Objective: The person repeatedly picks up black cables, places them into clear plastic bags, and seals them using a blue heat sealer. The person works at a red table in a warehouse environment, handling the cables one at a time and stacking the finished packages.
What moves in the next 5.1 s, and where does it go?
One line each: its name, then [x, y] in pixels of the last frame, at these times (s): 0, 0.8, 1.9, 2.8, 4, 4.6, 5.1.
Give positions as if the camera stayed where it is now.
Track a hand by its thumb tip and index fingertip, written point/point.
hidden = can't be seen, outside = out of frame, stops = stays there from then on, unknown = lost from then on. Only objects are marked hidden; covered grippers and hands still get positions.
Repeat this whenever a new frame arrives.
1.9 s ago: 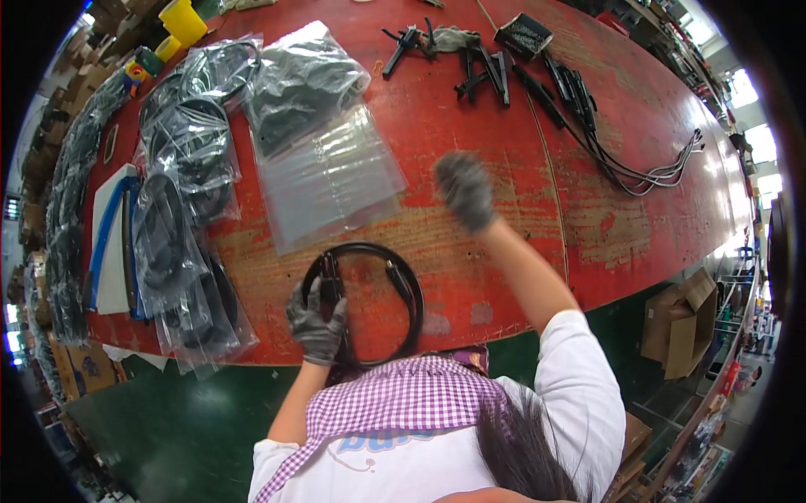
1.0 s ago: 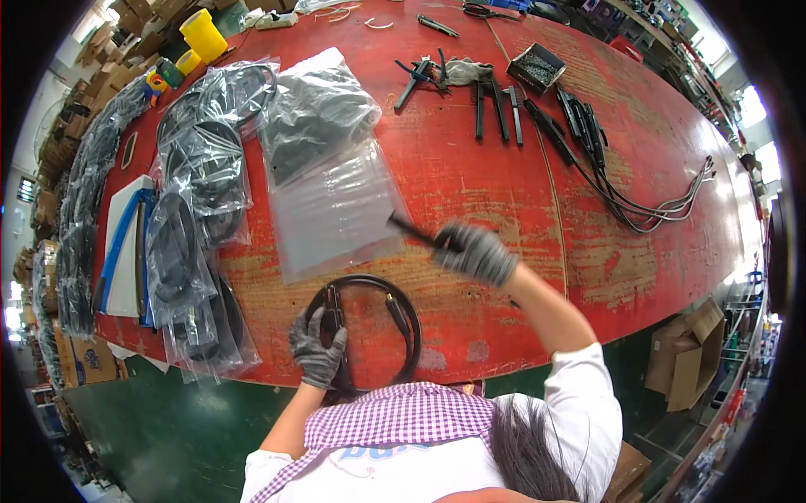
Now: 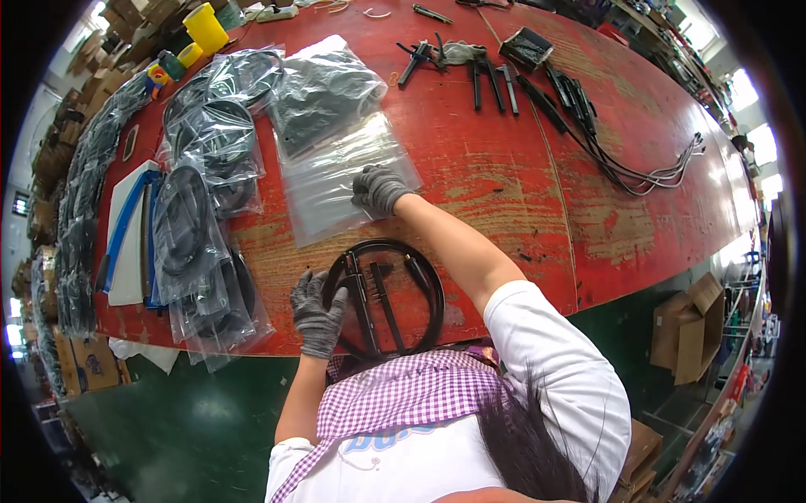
black cable with electrode holder: [382, 299] [382, 299] [380, 309] [203, 222] hidden hidden hidden
black cable with electrode holder: [586, 151] [586, 151] [586, 151] hidden [583, 170] [460, 203] [394, 276]
black hammer brush: [387, 306] [387, 306] [383, 325] hidden hidden hidden hidden
clear plastic bag: [350, 180] [340, 180] [380, 275] [199, 206] hidden hidden hidden
left hand: [341, 294]/[322, 277] [338, 213]/[334, 204] [328, 345]/[328, 330] [101, 237]/[90, 213] [318, 225]/[320, 217] [345, 250]/[354, 250] [348, 272]/[353, 259]
right hand: [357, 197]/[358, 188] [341, 174]/[353, 172] [441, 341]/[419, 333] [244, 72]/[228, 75] [548, 155]/[557, 150] [501, 215]/[504, 199] [405, 265]/[418, 248]

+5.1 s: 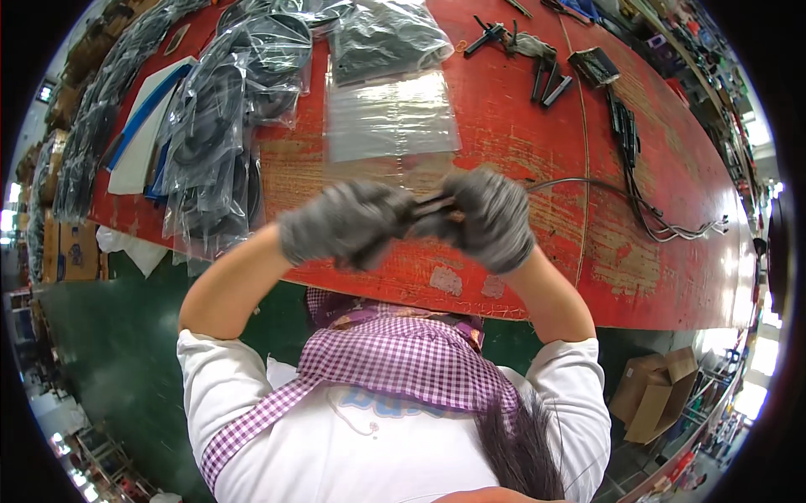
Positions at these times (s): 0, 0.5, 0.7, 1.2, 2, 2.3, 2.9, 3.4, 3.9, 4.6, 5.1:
black cable with electrode holder: [426, 211] [318, 170] [334, 195] [406, 234] [387, 251] [381, 236] [380, 251] stops
black hammer brush: [557, 91] [557, 91] [557, 91] [557, 91] [557, 91] [557, 91] [571, 90] [589, 127] [384, 259] [372, 264] [372, 264]
black hammer brush: [549, 82] [549, 82] [549, 82] [549, 82] [549, 82] [549, 82] [549, 82] [558, 111] stops
left hand: [377, 195]/[384, 187] [264, 108]/[259, 109] [329, 93]/[349, 100] [450, 303]/[437, 287] [390, 248]/[373, 209] [361, 227]/[342, 198] [352, 241]/[338, 210] [356, 237]/[342, 205] [367, 243]/[352, 212] [368, 168]/[361, 153] [364, 181]/[363, 176]
right hand: [435, 209]/[452, 198] [470, 236]/[488, 236] [364, 162]/[372, 143] [487, 163]/[445, 175] [420, 212]/[411, 190] [420, 217]/[414, 194] [540, 103]/[555, 108] [554, 150]/[555, 156] [399, 301]/[423, 304] [397, 159]/[403, 157] [404, 146]/[410, 145]

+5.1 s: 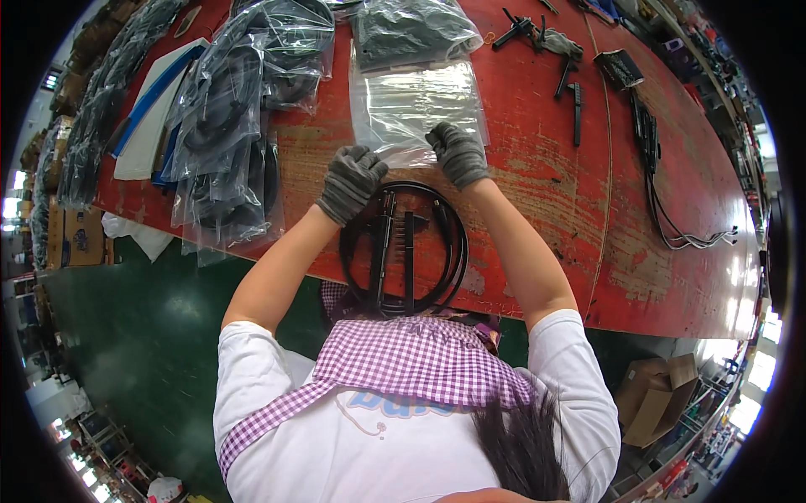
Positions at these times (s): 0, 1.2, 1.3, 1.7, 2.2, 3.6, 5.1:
black cable with electrode holder: [403, 248] [403, 248] [403, 248] [385, 255] [330, 153] hidden hidden
black cable with electrode holder: hidden hidden hidden hidden hidden [643, 161] [466, 206]
black hammer brush: [408, 260] [408, 260] [408, 260] [393, 276] [364, 172] hidden hidden
clear plastic bag: [416, 116] [419, 192] [404, 213] [386, 241] [333, 141] hidden hidden
left hand: [388, 173]/[387, 167] [343, 250]/[346, 239] [338, 264]/[339, 256] [348, 323]/[351, 313] [201, 67]/[211, 54] [403, 221]/[405, 204] [422, 189]/[433, 170]
right hand: [429, 138]/[435, 136] [459, 286]/[451, 269] [451, 291]/[444, 276] [459, 303]/[443, 296] [455, 32]/[439, 25] [653, 169]/[656, 167] [437, 207]/[456, 191]

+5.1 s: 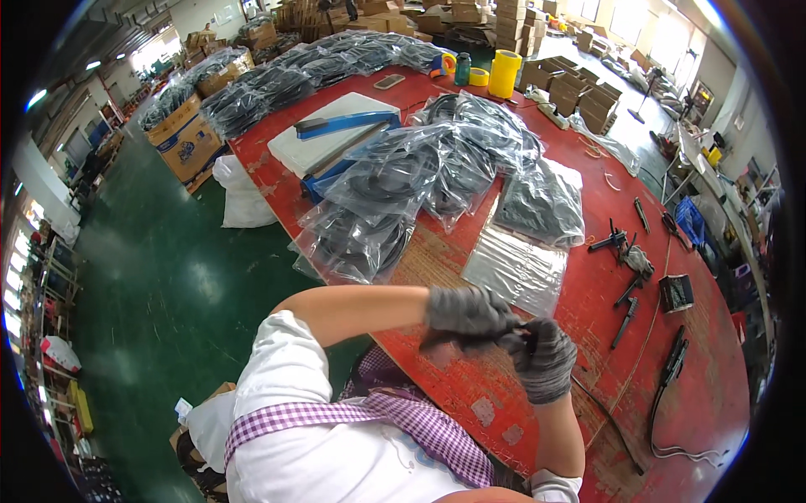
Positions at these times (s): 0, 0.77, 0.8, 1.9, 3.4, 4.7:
black cable with electrode holder: [529, 342] [496, 313] [497, 318] [477, 361] [462, 363] [462, 363]
black hammer brush: [625, 322] [625, 322] [625, 322] [625, 322] [629, 322] [476, 359]
left hand: [508, 320]/[517, 314] [516, 285]/[520, 271] [515, 279]/[520, 265] [460, 416]/[454, 401] [451, 347]/[453, 316] [469, 297]/[472, 286]
right hand: [511, 335]/[526, 331] [546, 293]/[556, 298] [555, 289]/[561, 296] [537, 373]/[538, 369] [616, 340]/[611, 343] [513, 293]/[520, 291]

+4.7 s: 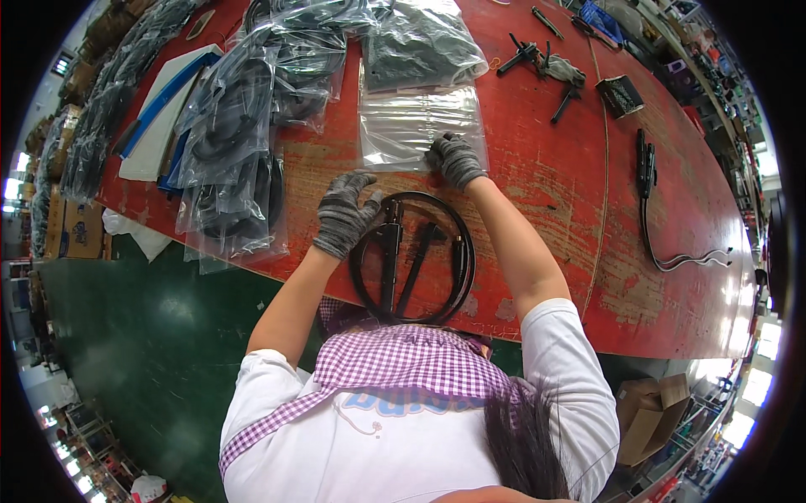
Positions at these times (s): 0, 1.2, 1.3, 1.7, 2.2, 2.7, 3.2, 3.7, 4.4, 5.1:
black cable with electrode holder: [409, 258] [409, 258] [409, 258] [409, 268] [414, 298] [259, 8] [303, 8] stops
black cable with electrode holder: [645, 226] [645, 226] [645, 226] [645, 226] [645, 226] [645, 226] [645, 226] [647, 243] [670, 203] [517, 94]
black hammer brush: [416, 268] [416, 268] [416, 268] [405, 285] hidden hidden hidden hidden hidden hidden
clear plastic bag: [421, 126] [443, 172] [449, 207] [420, 233] [421, 287] [264, 7] [303, 8] stops
left hand: [376, 194]/[371, 180] [371, 206]/[373, 196] [367, 231]/[371, 220] [350, 288]/[348, 282] [261, 338]/[267, 327] [148, 41]/[145, 40] [332, 208]/[338, 203] [307, 219]/[311, 214] [532, 118]/[537, 111] [174, 140]/[183, 146]
right hand: [428, 156]/[434, 150] [476, 250]/[467, 221] [471, 290]/[459, 266] [466, 307]/[454, 291] [552, 319]/[543, 296] outside [614, 190]/[612, 193] [641, 190]/[647, 198] [603, 197]/[611, 187] [570, 243]/[578, 244]

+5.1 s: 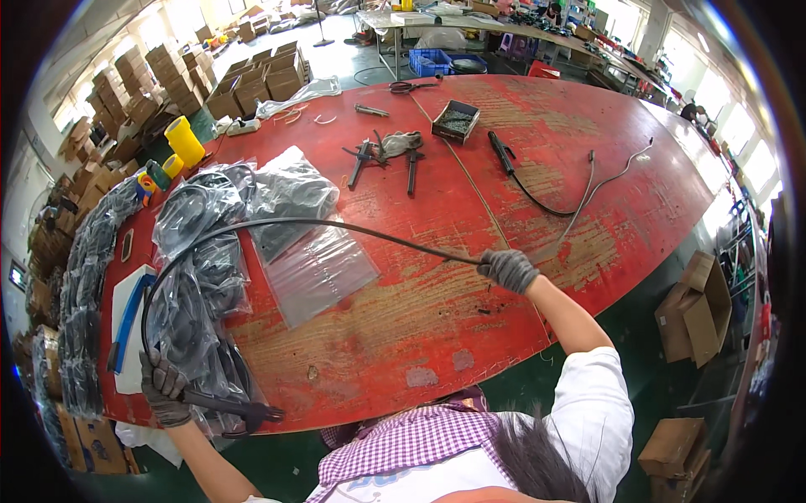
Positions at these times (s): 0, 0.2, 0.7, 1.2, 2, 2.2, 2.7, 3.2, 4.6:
black cable with electrode holder: [321, 223] [351, 359] [264, 318] [335, 346] [371, 367] [370, 370] stops
black hammer brush: [412, 171] [412, 171] [412, 171] [412, 171] [412, 171] [412, 171] [412, 171] [412, 167] [364, 381]
left hand: [150, 352]/[157, 355] [260, 345]/[250, 321] [155, 355]/[167, 372] [291, 308]/[298, 331] [391, 396]/[374, 381] [331, 367]/[297, 352] [355, 364]/[331, 344] [352, 370]/[330, 353] [306, 358]/[296, 350]
right hand: [471, 275]/[479, 269] [406, 357]/[415, 341] [469, 253]/[481, 245] [335, 311]/[348, 297] [395, 338]/[399, 317] [391, 350]/[391, 324] [386, 344]/[382, 323] [402, 197]/[410, 185] [334, 286]/[334, 279]

